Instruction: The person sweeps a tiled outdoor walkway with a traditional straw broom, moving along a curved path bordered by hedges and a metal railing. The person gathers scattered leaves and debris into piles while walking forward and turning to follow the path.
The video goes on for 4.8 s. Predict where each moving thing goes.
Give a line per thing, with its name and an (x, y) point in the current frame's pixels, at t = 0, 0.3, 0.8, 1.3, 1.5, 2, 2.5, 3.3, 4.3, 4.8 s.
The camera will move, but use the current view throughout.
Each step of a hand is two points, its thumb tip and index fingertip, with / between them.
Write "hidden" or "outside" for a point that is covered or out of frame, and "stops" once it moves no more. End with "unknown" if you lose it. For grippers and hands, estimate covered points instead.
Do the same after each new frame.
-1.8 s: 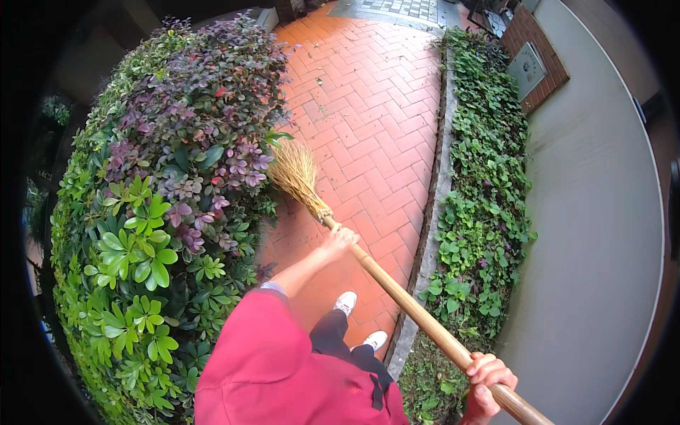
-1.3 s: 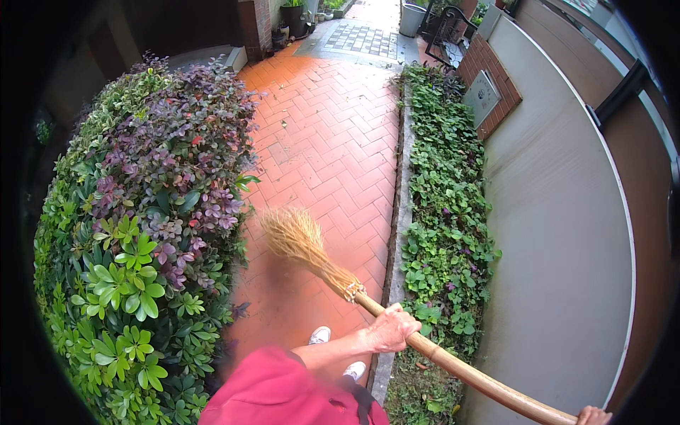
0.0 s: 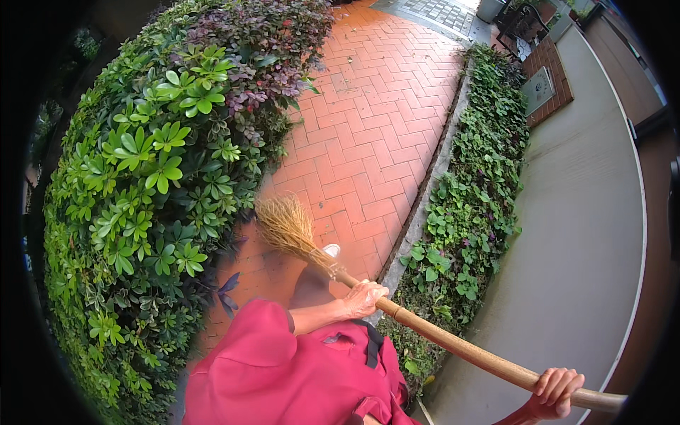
straw broom with bamboo handle: (393, 309) (432, 343) (401, 369) (334, 394) (293, 364) outside outside outside outside outside
left hand: (379, 300)/(385, 296) (424, 338)/(430, 337) (396, 355)/(401, 352) (350, 398)/(354, 394) (309, 338)/(312, 339) (290, 423)/(291, 421) outside outside outside outside

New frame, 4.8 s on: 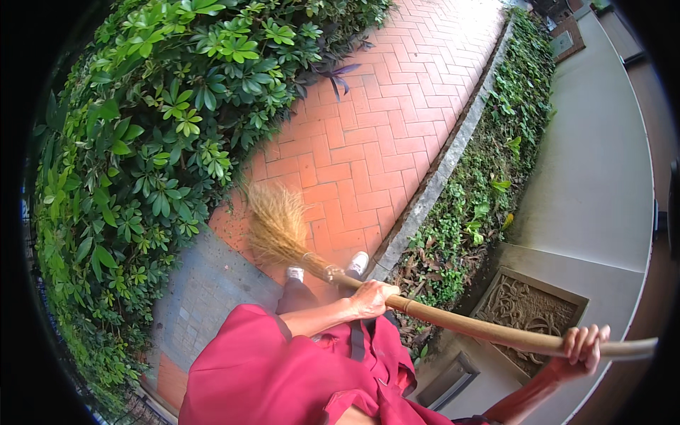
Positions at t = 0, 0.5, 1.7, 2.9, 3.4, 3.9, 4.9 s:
straw broom with bamboo handle: (404, 305) (411, 298) (397, 419) (275, 404) outside outside (240, 410)
left hand: (392, 305)/(394, 298) (421, 295)/(425, 298) (404, 405)/(404, 399) (287, 373)/(292, 374) outside outside (254, 384)/(256, 385)

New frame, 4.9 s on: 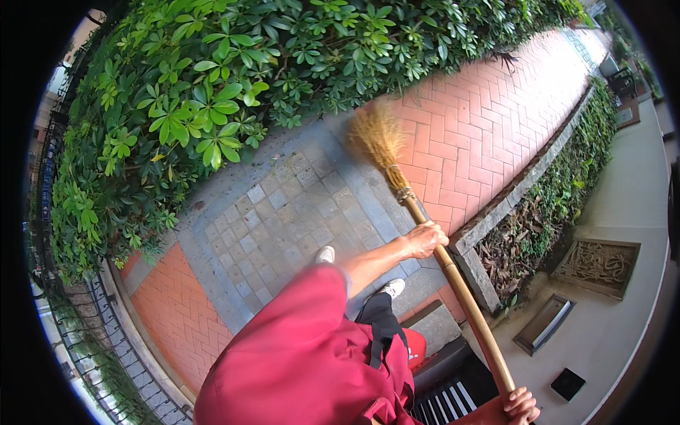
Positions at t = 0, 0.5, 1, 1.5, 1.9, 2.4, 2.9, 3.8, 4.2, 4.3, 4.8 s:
straw broom with bamboo handle: (444, 260) (290, 283) (380, 357) (273, 345) (249, 356) (207, 348) outside (201, 405) (179, 359) (171, 359) (167, 404)
left hand: (432, 246)/(436, 247) (282, 268)/(282, 266) (393, 358)/(398, 360) (291, 324)/(291, 324) (272, 345)/(275, 346) (218, 319)/(219, 318) outside (208, 391)/(212, 394) (205, 343)/(206, 345) (194, 342)/(194, 343) (178, 390)/(178, 392)
right hand: (531, 412)/(523, 417) (454, 362)/(463, 363) outside outside unknown

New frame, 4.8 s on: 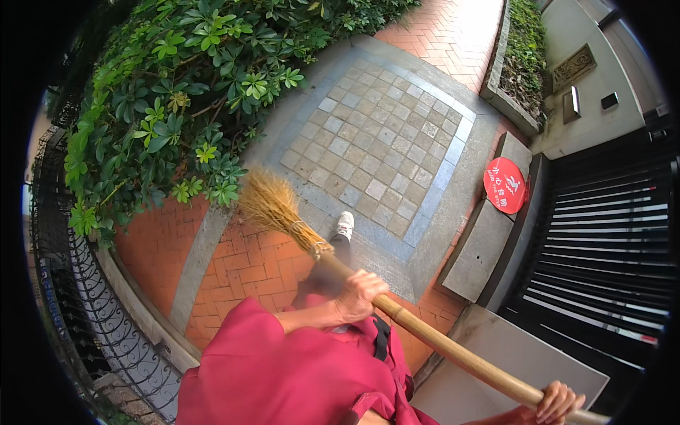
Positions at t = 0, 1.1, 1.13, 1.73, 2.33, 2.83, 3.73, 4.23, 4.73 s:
straw broom with bamboo handle: (393, 310) (302, 347) (307, 345) (245, 401) (242, 399) (192, 393) (146, 413) (141, 376) (122, 334)
left hand: (379, 293)/(383, 293) (312, 334)/(315, 334) (319, 325)/(321, 324) (249, 377)/(249, 372) (254, 372)/(256, 374) (207, 379)/(207, 381) (169, 367)/(167, 365) (163, 349)/(163, 347) (130, 347)/(129, 345)

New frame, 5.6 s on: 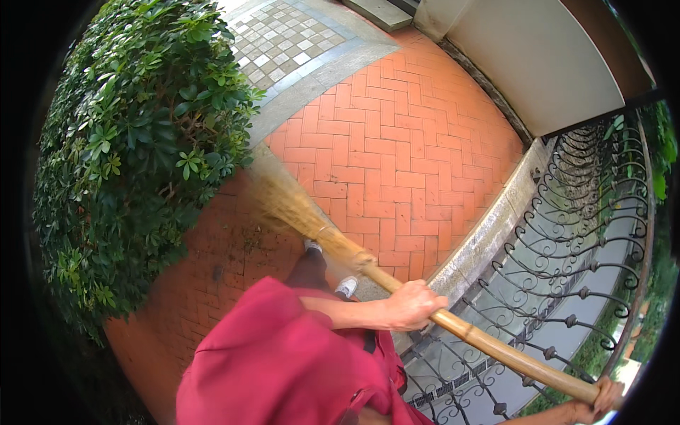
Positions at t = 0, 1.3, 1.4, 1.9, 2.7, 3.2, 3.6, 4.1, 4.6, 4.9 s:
straw broom with bamboo handle: (438, 314) (511, 357) (507, 349) (401, 340) (322, 310) (327, 401) outside outside (360, 415) (331, 386)
left hand: (429, 312)/(435, 306) (501, 346)/(505, 346) (494, 340)/(497, 339) (370, 340)/(369, 331) (327, 283)/(325, 282) (314, 376)/(314, 374) (419, 415)/(425, 417) (351, 407)/(353, 404) (357, 395)/(361, 397) (341, 353)/(341, 355)

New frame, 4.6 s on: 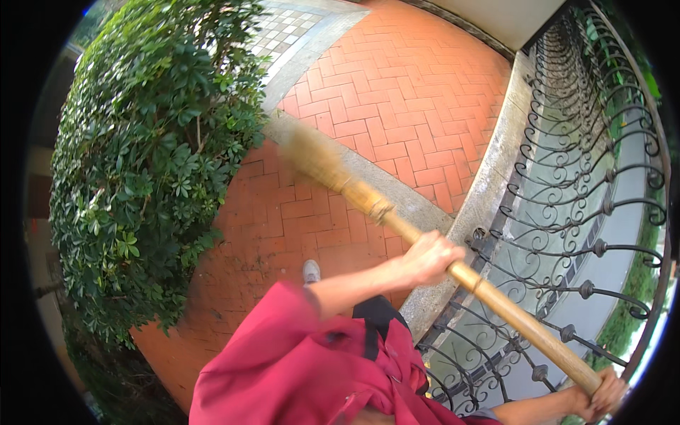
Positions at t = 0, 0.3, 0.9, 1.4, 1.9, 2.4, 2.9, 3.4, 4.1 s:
straw broom with bamboo handle: (459, 272) (410, 222) (278, 301) (388, 204) (284, 274) (397, 321) (508, 317) (493, 234) (333, 180)
left hand: (444, 263)/(449, 260) (407, 214)/(408, 211) (269, 309)/(273, 303) (412, 202)/(409, 204) (291, 278)/(288, 274) (323, 299)/(320, 290) (437, 255)/(442, 250) (458, 204)/(464, 213) (345, 172)/(347, 180)
right hand: (604, 403)/(604, 405) (587, 362)/(589, 367) (418, 256)/(432, 249) unknown

